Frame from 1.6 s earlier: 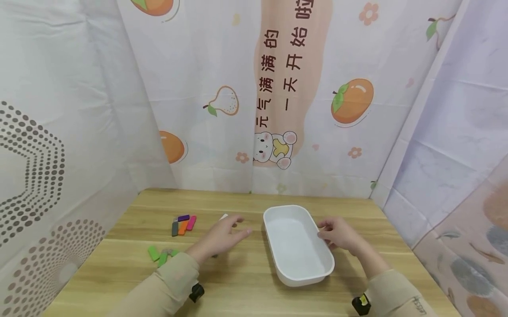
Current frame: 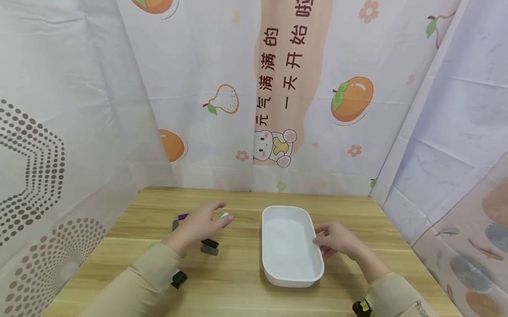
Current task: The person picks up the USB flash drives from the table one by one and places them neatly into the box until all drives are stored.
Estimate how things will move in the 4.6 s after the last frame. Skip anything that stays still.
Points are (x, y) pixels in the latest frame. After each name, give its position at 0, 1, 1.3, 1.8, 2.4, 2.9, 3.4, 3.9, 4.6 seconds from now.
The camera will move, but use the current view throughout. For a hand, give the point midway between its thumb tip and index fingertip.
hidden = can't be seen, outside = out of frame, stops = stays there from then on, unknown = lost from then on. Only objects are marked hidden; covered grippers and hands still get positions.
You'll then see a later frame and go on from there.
left hand: (227, 212) (180, 222) (170, 224) (161, 229) (148, 243) (147, 255) stops

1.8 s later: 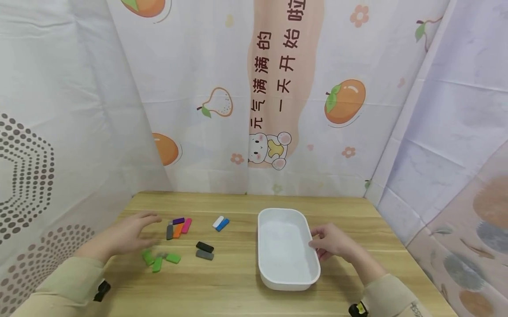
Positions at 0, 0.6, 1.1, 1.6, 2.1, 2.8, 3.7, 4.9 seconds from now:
green USB flash drive: (148, 257) (148, 257) (148, 257) (148, 258) (148, 258) (148, 257) (162, 233) (206, 215)
left hand: (155, 234) (141, 249) (140, 261) (140, 261) (139, 262) (138, 264) (153, 240) (199, 222)

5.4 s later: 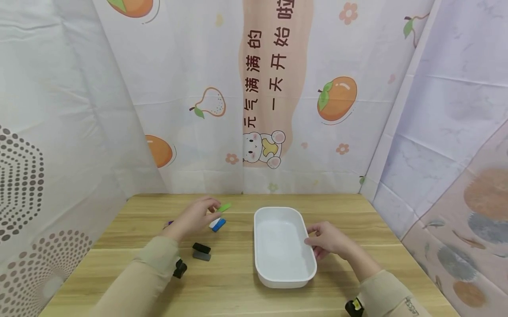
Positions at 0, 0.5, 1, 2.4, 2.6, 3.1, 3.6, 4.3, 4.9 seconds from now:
green USB flash drive: (223, 208) (245, 202) (267, 199) (288, 218) (290, 220) (290, 222) (289, 226) stops
left hand: (219, 215) (240, 208) (261, 205) (279, 221) (281, 223) (281, 225) (279, 224) (277, 227) (276, 227)

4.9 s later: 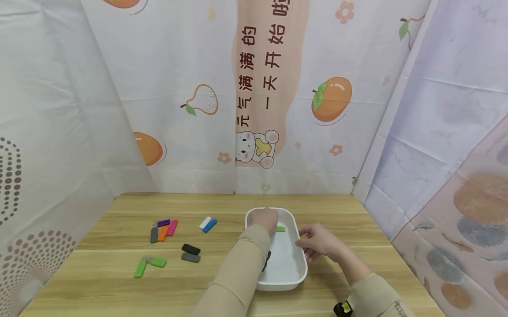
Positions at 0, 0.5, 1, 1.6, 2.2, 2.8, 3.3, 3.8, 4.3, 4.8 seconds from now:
left hand: (268, 228) (277, 230) (284, 219) (274, 206) (252, 203) (230, 201) (215, 201) (197, 209) (177, 223) (172, 235)

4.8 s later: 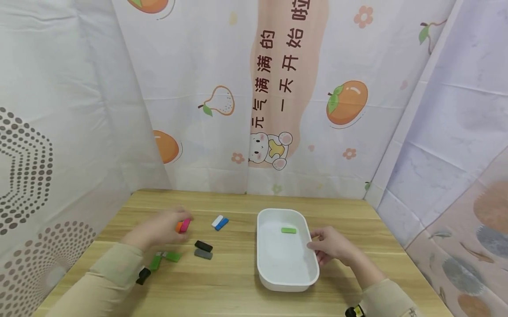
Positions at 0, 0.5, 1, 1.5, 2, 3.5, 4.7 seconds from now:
black USB flash drive: (203, 246) (203, 246) (203, 246) (204, 246) (205, 246) (206, 241) (220, 227)
left hand: (187, 231) (193, 241) (194, 248) (194, 250) (194, 250) (195, 246) (209, 231)

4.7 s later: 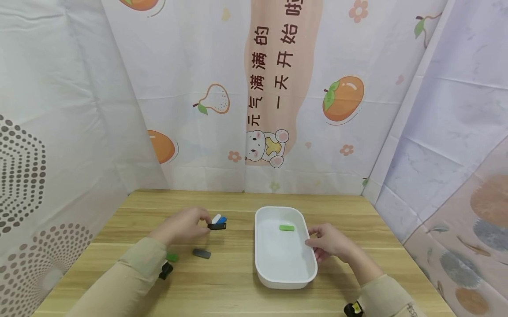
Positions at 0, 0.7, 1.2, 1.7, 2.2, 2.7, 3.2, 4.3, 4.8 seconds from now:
black USB flash drive: (217, 226) (230, 218) (240, 216) (252, 214) (265, 211) (277, 210) (287, 209) (291, 220) (291, 226)
left hand: (207, 231) (221, 224) (231, 221) (242, 220) (255, 216) (267, 215) (277, 214) (281, 225) (281, 229)

